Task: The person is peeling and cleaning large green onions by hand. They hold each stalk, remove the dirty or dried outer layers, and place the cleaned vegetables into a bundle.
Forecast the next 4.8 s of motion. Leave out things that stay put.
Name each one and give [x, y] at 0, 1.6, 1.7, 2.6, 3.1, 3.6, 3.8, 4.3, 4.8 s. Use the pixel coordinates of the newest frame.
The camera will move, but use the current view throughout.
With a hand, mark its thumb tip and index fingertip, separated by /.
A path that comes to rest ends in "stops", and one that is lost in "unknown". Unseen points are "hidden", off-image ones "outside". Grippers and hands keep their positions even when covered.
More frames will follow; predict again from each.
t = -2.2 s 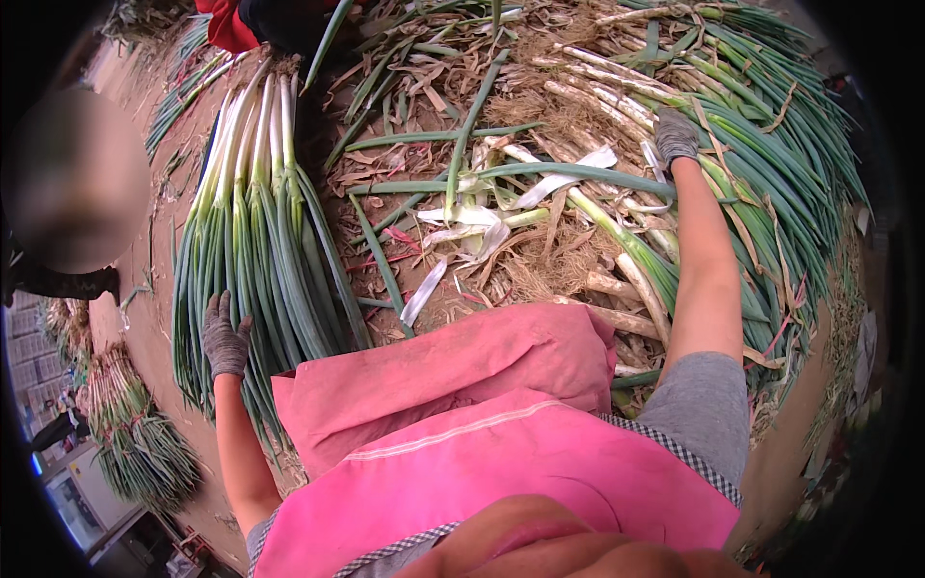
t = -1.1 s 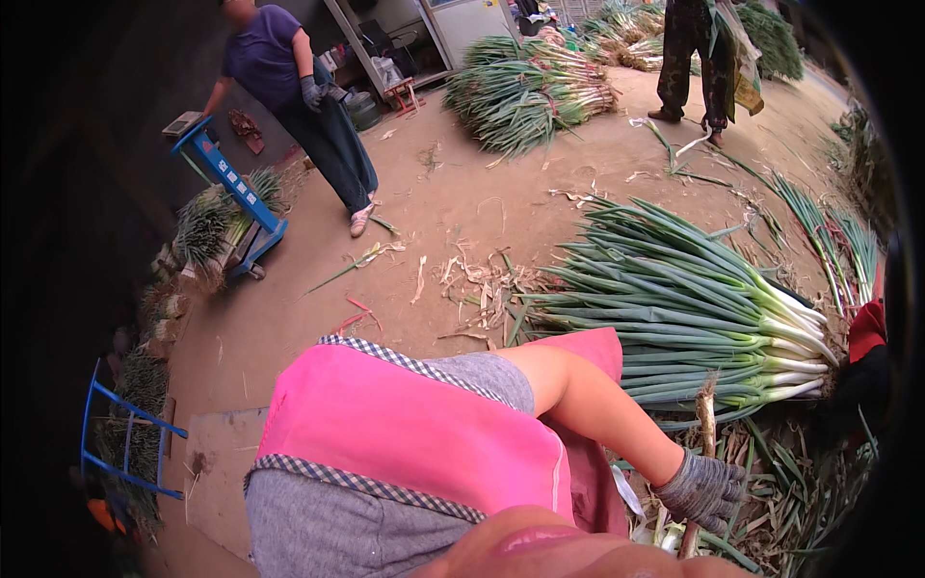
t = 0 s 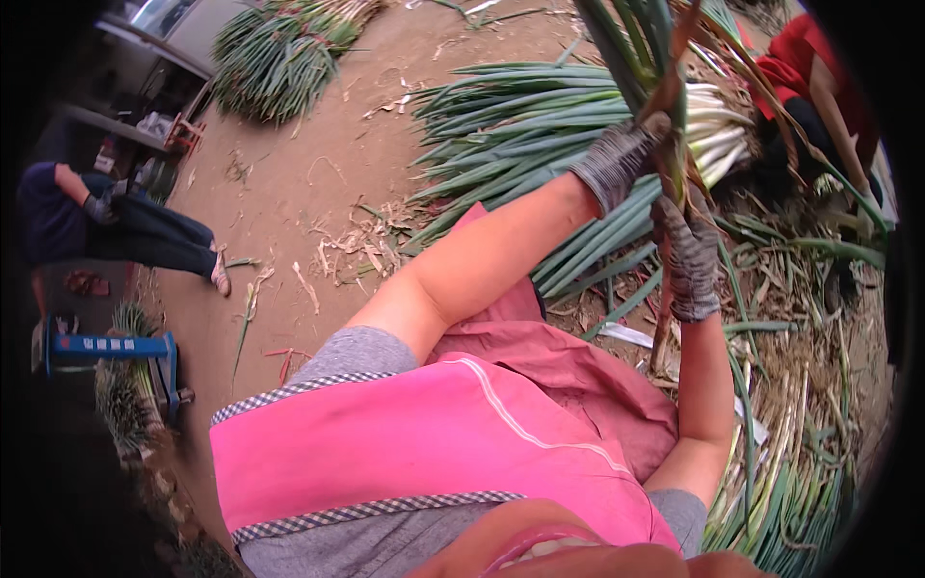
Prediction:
large green onion: [672, 166] [720, 169] [703, 161] [690, 163] [744, 162] [768, 173] [775, 181] [708, 155] [681, 210]
left hand: [662, 120]/[677, 125] [732, 258]/[718, 246] [719, 160]/[701, 162] [679, 147]/[682, 161] [688, 140]/[663, 129] [584, 51]/[597, 62] [672, 190]/[669, 137] [610, 155]/[610, 133] [691, 148]/[694, 159]
right hand: [666, 205]/[669, 182] [694, 276]/[679, 270] [697, 275]/[674, 273] [679, 303]/[670, 300] [710, 307]/[705, 296] [717, 309]/[726, 290] [729, 298]/[732, 291] [706, 309]/[707, 290] [734, 261]/[730, 218]

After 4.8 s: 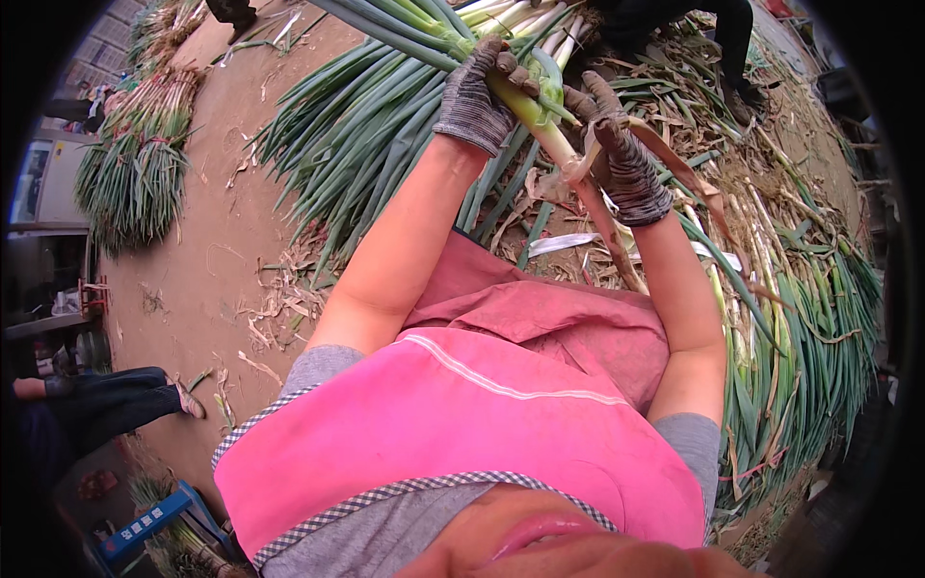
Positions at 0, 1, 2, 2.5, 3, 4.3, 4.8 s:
large green onion: [517, 98] [481, 96] [424, 54] [413, 54] [274, 90] [435, 118] [379, 94]
left hand: [493, 39]/[503, 47] [431, 20]/[431, 42] [387, 17]/[399, 20] [387, 8]/[387, 16] [258, 55]/[262, 66] [440, 130]/[428, 81] [371, 117]/[363, 88]
right hand: [595, 111]/[577, 79] [587, 177]/[580, 156] [607, 207]/[591, 207] [648, 224]/[609, 231] [696, 285]/[692, 289] [618, 157]/[612, 153] [699, 157]/[703, 156]

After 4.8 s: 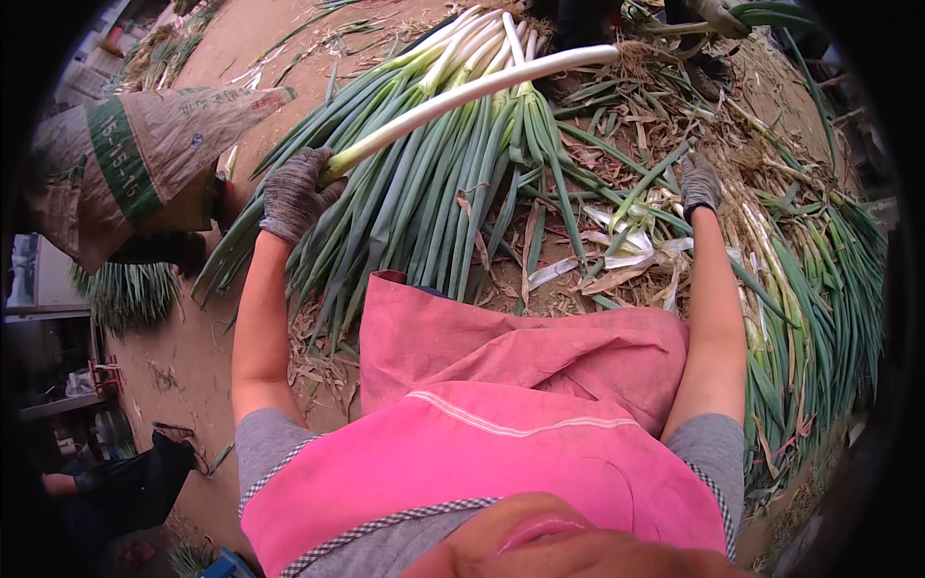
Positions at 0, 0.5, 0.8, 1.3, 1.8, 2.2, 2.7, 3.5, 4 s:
large green onion: [347, 159] [393, 64] [435, 79] [451, 70] [451, 70] [451, 70] [451, 70] hidden hidden
large green onion: hidden [771, 239] [771, 239] [785, 283] [794, 297] [777, 325] [759, 268] [630, 53] outside
left hand: [344, 182]/[331, 154] [411, 75]/[395, 61] [439, 116]/[430, 88] [451, 169]/[457, 129] [699, 258]/[719, 230] [684, 290]/[695, 268] [735, 241]/[726, 220] outside [710, 247]/[693, 224]
right hand: [680, 152]/[683, 150] [456, 135]/[470, 117] [654, 198]/[655, 189] [780, 286]/[783, 275] [763, 298]/[769, 282] [738, 303]/[733, 291] [706, 259]/[701, 243] [659, 231]/[655, 212] [644, 125]/[618, 120]

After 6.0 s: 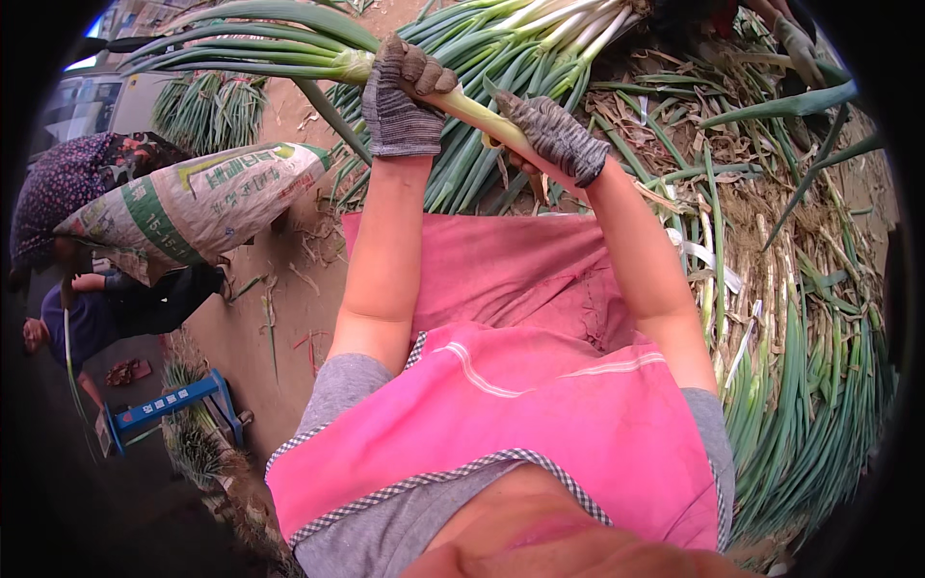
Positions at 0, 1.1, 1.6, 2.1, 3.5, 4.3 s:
large green onion: [412, 81] [378, 63] [367, 57] [343, 77] [446, 83] [628, 73]
left hand: [387, 38]/[398, 54] [288, 47]/[312, 39] [275, 58]/[289, 69] [270, 71]/[284, 79] [332, 157]/[358, 132] [561, 77]/[561, 76]
right hand: [499, 102]/[500, 138] [670, 175]/[675, 173] [672, 147]/[657, 101] [595, 147]/[608, 130] [522, 29]/[510, 44] [757, 342]/[764, 338]

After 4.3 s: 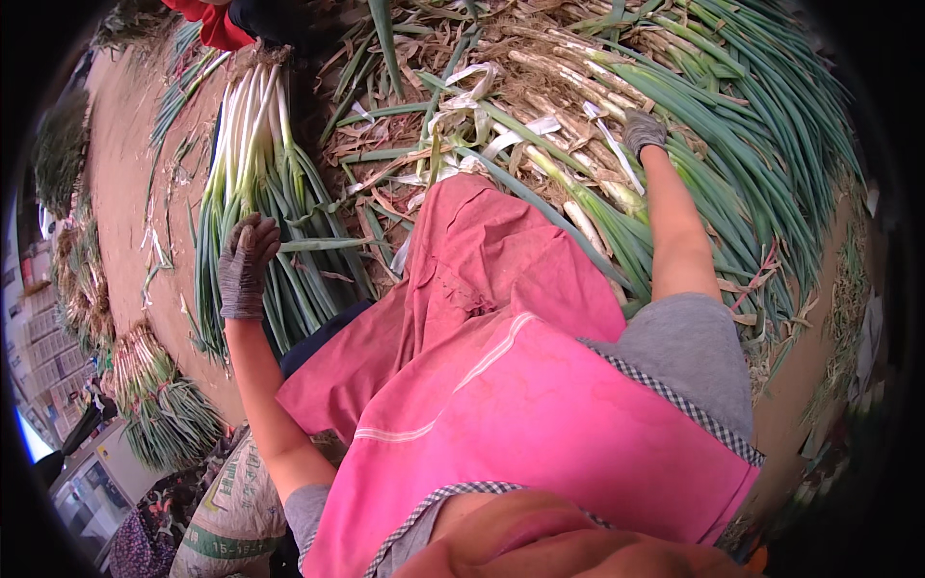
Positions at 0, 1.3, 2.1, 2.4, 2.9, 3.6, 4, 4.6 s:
large green onion: [643, 127] [550, 136] [528, 143] [562, 140] [604, 74] [215, 299] [208, 318] [204, 297]
left hand: [250, 227]/[259, 216] [466, 180]/[446, 145] [542, 143]/[521, 128] [443, 86]/[435, 92] [350, 233]/[330, 208] [179, 323]/[199, 289] [178, 355]/[183, 311] [191, 314]/[196, 283]
right hand: [630, 123]/[632, 113] [496, 177]/[484, 162] [548, 157]/[527, 144] [577, 141]/[556, 121] [723, 62]/[694, 30] [269, 291]/[263, 273] [282, 304]/[284, 298] [275, 299]/[269, 276]

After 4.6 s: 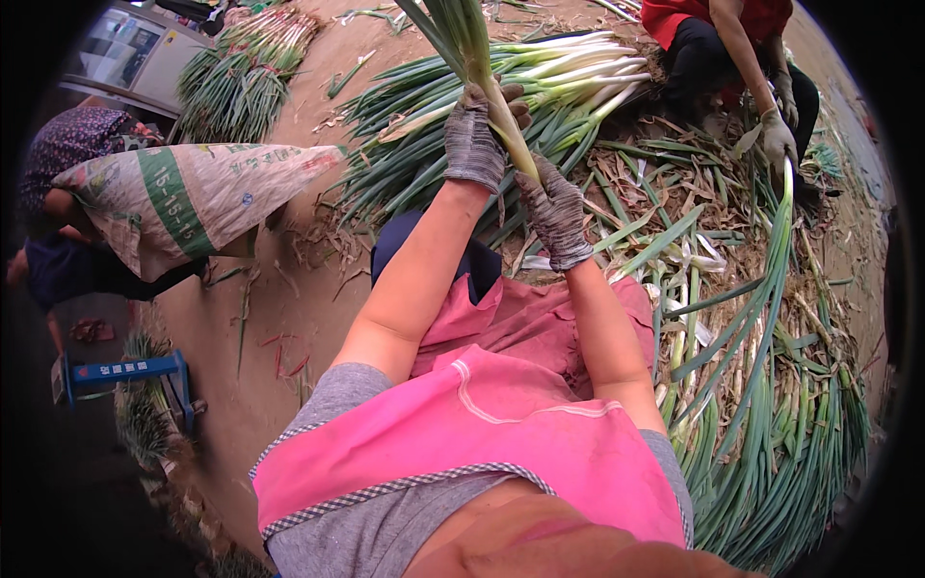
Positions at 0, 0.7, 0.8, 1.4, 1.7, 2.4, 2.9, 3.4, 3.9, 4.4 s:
large green onion: [488, 94] [479, 102] [461, 102] [418, 120] [403, 116] [390, 119] [364, 122] [398, 94] [413, 104] [381, 106]
left hand: [473, 84]/[496, 81] [470, 75]/[500, 73] [449, 66]/[475, 66] [351, 78]/[406, 61] [345, 74]/[397, 58] [373, 81]/[377, 87] [332, 105]/[337, 109] [386, 70]/[395, 75] [404, 71]/[413, 81] [349, 67]/[366, 81]
right hand: [518, 176]/[527, 159] [520, 153]/[523, 134] [527, 155]/[521, 154] [501, 148]/[483, 180] [545, 191]/[544, 185] [545, 234]/[532, 214] [696, 315]/[702, 307] [495, 178]/[501, 152] [523, 157]/[524, 157] [674, 243]/[677, 244]

